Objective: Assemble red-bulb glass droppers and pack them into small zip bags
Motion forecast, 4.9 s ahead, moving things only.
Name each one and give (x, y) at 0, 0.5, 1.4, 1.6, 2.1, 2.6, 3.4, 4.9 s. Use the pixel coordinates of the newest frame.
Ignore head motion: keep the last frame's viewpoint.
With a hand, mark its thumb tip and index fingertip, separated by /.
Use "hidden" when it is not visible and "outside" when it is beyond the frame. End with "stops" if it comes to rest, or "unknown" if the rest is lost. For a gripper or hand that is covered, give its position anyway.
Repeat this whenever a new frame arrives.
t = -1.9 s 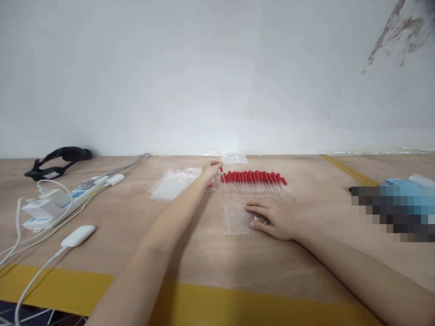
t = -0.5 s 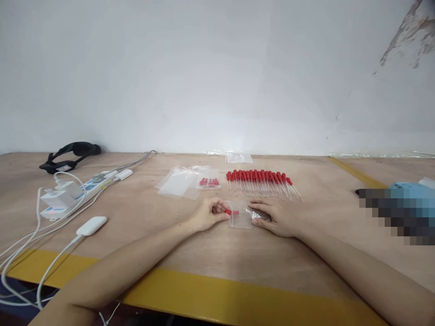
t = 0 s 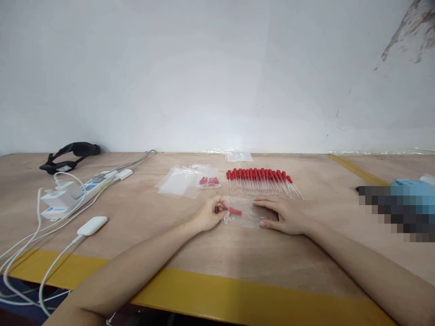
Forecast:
red-bulb glass dropper: hidden hidden (213, 179) (204, 192) (226, 205) (236, 207) (243, 206) (243, 204)
red-bulb glass dropper: hidden hidden (228, 181) (228, 181) (228, 181) (228, 181) (228, 181) (205, 192)
left hand: (230, 213)/(227, 209) (221, 193)/(219, 191) (208, 167)/(203, 165) (195, 183)/(191, 181) (218, 201)/(212, 199) (229, 204)/(223, 201) (228, 209)/(224, 207) (205, 189)/(195, 177)
right hand: (262, 224)/(252, 203) (258, 222)/(249, 203) (257, 223)/(247, 204) (257, 222)/(248, 204) (258, 223)/(248, 204) (257, 223)/(248, 204) (258, 213)/(251, 202) (257, 215)/(249, 204)

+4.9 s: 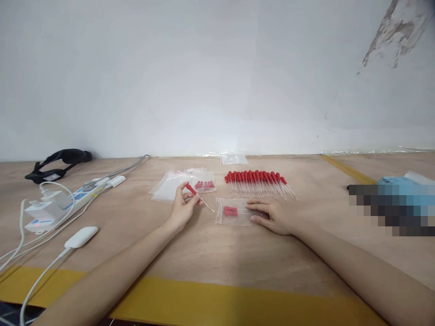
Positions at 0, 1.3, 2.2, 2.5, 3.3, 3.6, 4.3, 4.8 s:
red-bulb glass dropper: (200, 197) (219, 213) (235, 215) stops
red-bulb glass dropper: (226, 185) (226, 185) (226, 185) (226, 185) (226, 185) (226, 185) (227, 178) (202, 199)
left hand: (200, 194)/(190, 182) (216, 214)/(211, 211) (229, 217)/(228, 212) (228, 218)/(223, 212) (223, 215)/(223, 206) (222, 182)/(219, 181) (224, 164)/(222, 167) (194, 188)/(190, 186)

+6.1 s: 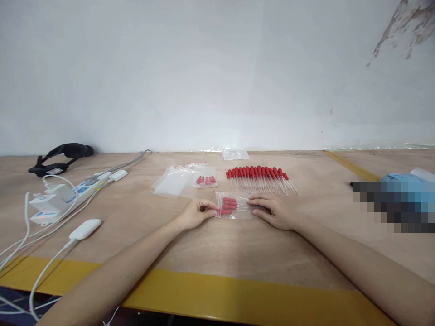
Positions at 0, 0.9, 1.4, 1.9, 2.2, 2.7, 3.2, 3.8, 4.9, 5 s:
clear zip bag: (236, 206) (237, 207) (235, 208) (235, 208) (235, 208) (235, 208) (235, 209) (234, 210) (235, 217) (234, 217)
red-bulb glass dropper: (238, 205) (237, 206) (237, 206) (237, 206) (237, 206) (237, 206) (237, 206) (237, 206) (236, 215) (236, 216)
red-bulb glass dropper: (237, 200) (237, 202) (237, 203) (237, 203) (237, 203) (237, 203) (237, 203) (237, 203) (234, 212) (234, 212)
red-bulb glass dropper: (237, 208) (237, 209) (237, 210) (237, 210) (237, 210) (237, 210) (237, 210) (237, 210) (237, 220) (236, 220)
red-bulb glass dropper: (228, 213) (237, 214) (238, 215) (238, 215) (238, 215) (238, 215) (238, 215) (238, 215) (240, 225) (240, 226)
red-bulb glass dropper: (228, 179) (228, 179) (228, 179) (228, 179) (213, 178) (205, 192) (209, 193) (218, 199) (231, 209) (231, 209)
left hand: (219, 213)/(220, 211) (221, 212)/(227, 203) (226, 181)/(224, 179) (233, 166)/(230, 168) (206, 165)/(202, 166) (197, 184)/(192, 183) (202, 189)/(196, 188) (213, 199)/(210, 196) (220, 210)/(218, 208) (221, 208)/(217, 207)
right hand: (256, 212)/(247, 203) (256, 214)/(256, 204) (254, 218)/(246, 203) (254, 218)/(246, 203) (254, 218)/(246, 204) (254, 218)/(247, 203) (255, 218)/(246, 204) (253, 220)/(243, 207) (254, 222)/(243, 213) (254, 223)/(242, 213)

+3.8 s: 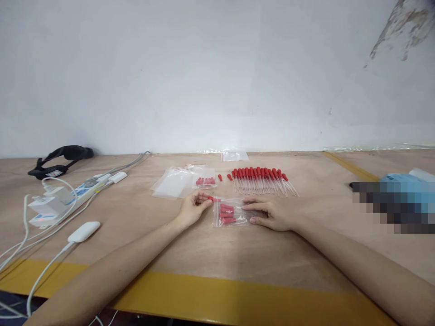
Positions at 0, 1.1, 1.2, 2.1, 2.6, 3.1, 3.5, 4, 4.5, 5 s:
clear zip bag: (233, 212) (234, 219) (233, 218) (230, 216) (230, 216) (231, 216) (230, 217) (196, 178) (202, 176) (199, 175)
red-bulb glass dropper: (235, 211) (235, 217) (235, 217) (231, 215) (232, 214) (233, 216) (232, 216) (194, 179) hidden hidden
red-bulb glass dropper: (235, 207) (234, 213) (233, 214) (230, 211) (231, 210) (232, 211) (232, 212) (194, 175) hidden hidden
red-bulb glass dropper: (235, 216) (236, 222) (235, 222) (231, 220) (232, 219) (232, 219) (231, 221) (193, 183) hidden hidden
red-bulb glass dropper: (237, 220) (239, 227) (239, 227) (235, 223) (234, 222) (233, 224) (232, 224) (195, 186) hidden hidden
red-bulb glass dropper: (217, 201) (230, 211) (230, 211) (229, 207) (230, 206) (231, 207) (230, 208) (192, 173) hidden hidden
left hand: (212, 200)/(209, 197) (219, 212)/(218, 210) (220, 210)/(216, 209) (217, 206)/(214, 203) (211, 209)/(208, 208) (210, 209)/(212, 202) (220, 208)/(212, 211) (181, 178)/(175, 162) (195, 178)/(193, 174) (172, 187)/(172, 188)

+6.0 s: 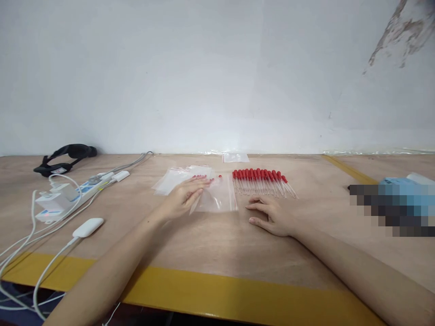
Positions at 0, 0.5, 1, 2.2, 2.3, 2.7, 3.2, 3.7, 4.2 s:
clear zip bag: (216, 195) (227, 224) (230, 222) (238, 216) (238, 215) (238, 215) (238, 214) (237, 215) (241, 216)
red-bulb glass dropper: (222, 184) (222, 184) (229, 173) (269, 196) (269, 197) (269, 198) (257, 201) (249, 209) (243, 215)
left hand: (205, 193)/(213, 188) (225, 231)/(233, 212) (227, 229)/(233, 210) (237, 224)/(238, 207) unknown
right hand: (253, 221)/(246, 209) (226, 182)/(227, 181) (227, 177)/(227, 168) (273, 188)/(281, 186) (273, 188)/(281, 186) (274, 188)/(281, 187) (261, 198)/(265, 196) (255, 210)/(256, 208) (252, 216)/(250, 215)

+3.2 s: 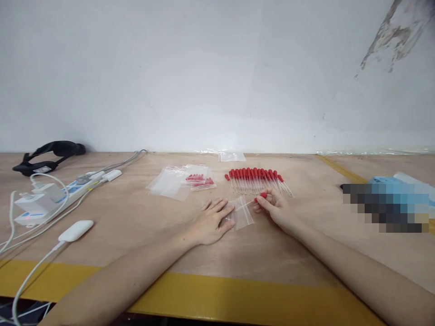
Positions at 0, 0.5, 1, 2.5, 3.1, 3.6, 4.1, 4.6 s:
clear zip bag: (236, 214) (235, 215) (239, 216) (245, 216) stops
red-bulb glass dropper: (255, 200) (247, 209) (241, 215) (242, 216) (242, 216) (243, 218) (241, 216) (238, 218)
red-bulb glass dropper: hidden hidden hidden (236, 174) (272, 196) (249, 210) (243, 212) (238, 213)
left hand: (234, 223)/(236, 206) (234, 220)/(236, 204) (226, 225)/(231, 210) stops
right hand: (258, 198)/(263, 196) (253, 210)/(253, 207) (249, 216)/(247, 214) (233, 163)/(235, 165) (281, 182)/(282, 188) (258, 208)/(259, 208) (255, 212)/(254, 211) (262, 198)/(260, 199)

